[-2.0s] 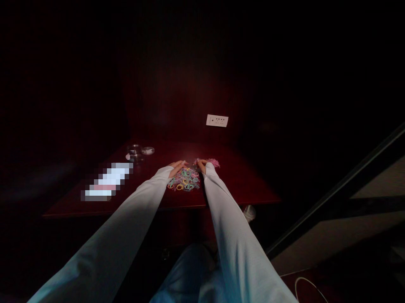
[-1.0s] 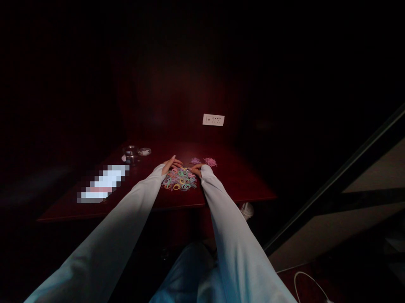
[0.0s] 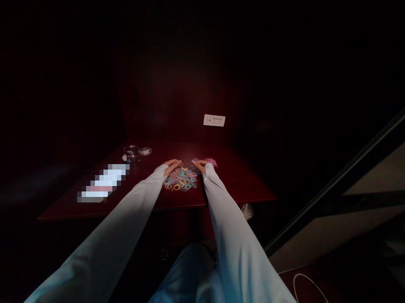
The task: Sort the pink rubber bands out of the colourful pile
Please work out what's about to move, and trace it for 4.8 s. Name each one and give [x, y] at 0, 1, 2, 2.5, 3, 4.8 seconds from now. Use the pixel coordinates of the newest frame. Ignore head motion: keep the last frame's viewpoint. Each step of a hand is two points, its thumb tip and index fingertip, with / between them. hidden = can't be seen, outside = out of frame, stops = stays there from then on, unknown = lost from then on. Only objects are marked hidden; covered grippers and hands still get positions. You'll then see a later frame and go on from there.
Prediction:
purple-pink rubber band: [192, 162] [188, 162] [185, 164] [185, 164] [182, 165] hidden
left hand: [181, 160]/[182, 165] [181, 164]/[177, 172] [181, 164]/[177, 172] [181, 165]/[178, 173] [181, 165]/[178, 171] [182, 172]/[183, 168]
right hand: [190, 159]/[195, 167] [185, 158]/[183, 167] [184, 160]/[183, 166] [184, 159]/[184, 168] [180, 164]/[183, 168] [194, 158]/[189, 170]

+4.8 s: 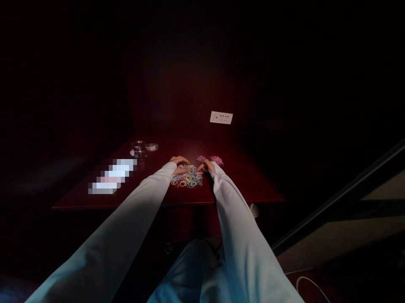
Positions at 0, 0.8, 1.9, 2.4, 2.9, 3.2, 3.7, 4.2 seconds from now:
purple-pink rubber band: hidden hidden hidden [187, 175] [190, 164] [189, 164] [188, 165] [191, 163]
left hand: [188, 170]/[189, 165] [187, 161]/[187, 163] [188, 161]/[187, 164] [188, 161]/[187, 165] [187, 157]/[186, 164] [189, 160]/[189, 166] stops
right hand: [201, 155]/[194, 168] [186, 169]/[187, 169] [184, 175]/[185, 174] [183, 176]/[187, 175] [189, 163]/[192, 166] [187, 165]/[190, 168] [186, 165]/[190, 169] [189, 159]/[190, 166]

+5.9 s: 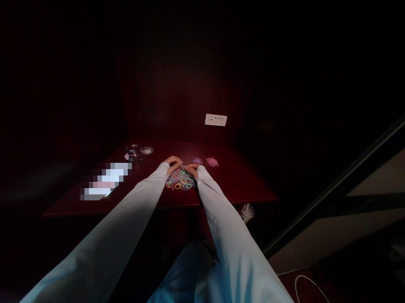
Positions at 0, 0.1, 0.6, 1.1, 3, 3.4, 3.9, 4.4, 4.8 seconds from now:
left hand: [182, 163]/[180, 166] [182, 163]/[180, 166] [181, 163]/[179, 166] [181, 163]/[179, 166] [177, 159]/[175, 163] [176, 158]/[174, 162] [171, 157]/[172, 161] [181, 160]/[179, 165] [181, 160]/[180, 166]

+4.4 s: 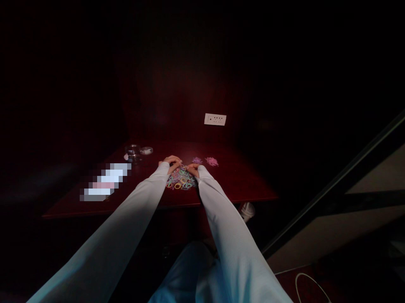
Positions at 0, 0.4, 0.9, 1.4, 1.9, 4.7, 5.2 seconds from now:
left hand: [181, 160]/[179, 165] [181, 159]/[180, 166] [184, 163]/[182, 165] [183, 161]/[181, 165] [182, 160]/[180, 165] [180, 169]/[180, 166] [183, 179]/[187, 167]
right hand: [181, 165]/[187, 169] [182, 165]/[187, 170] [181, 168]/[186, 170] [182, 167]/[187, 170] [188, 162]/[190, 165] [191, 160]/[189, 171] unknown

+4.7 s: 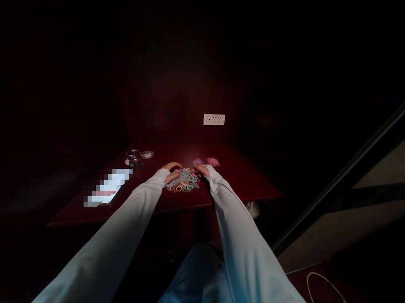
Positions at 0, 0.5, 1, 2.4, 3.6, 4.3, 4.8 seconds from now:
purple-pink rubber band: hidden hidden hidden [199, 178] [185, 167] stops
left hand: [181, 171]/[182, 169] [185, 181]/[189, 169] [183, 174]/[186, 172] [182, 172]/[184, 170] stops

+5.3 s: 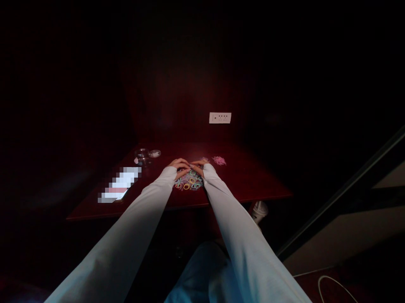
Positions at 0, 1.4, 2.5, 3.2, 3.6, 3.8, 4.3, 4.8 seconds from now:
purple-pink rubber band: [190, 164] [191, 165] [191, 165] [192, 164] [202, 161] [206, 160] hidden hidden

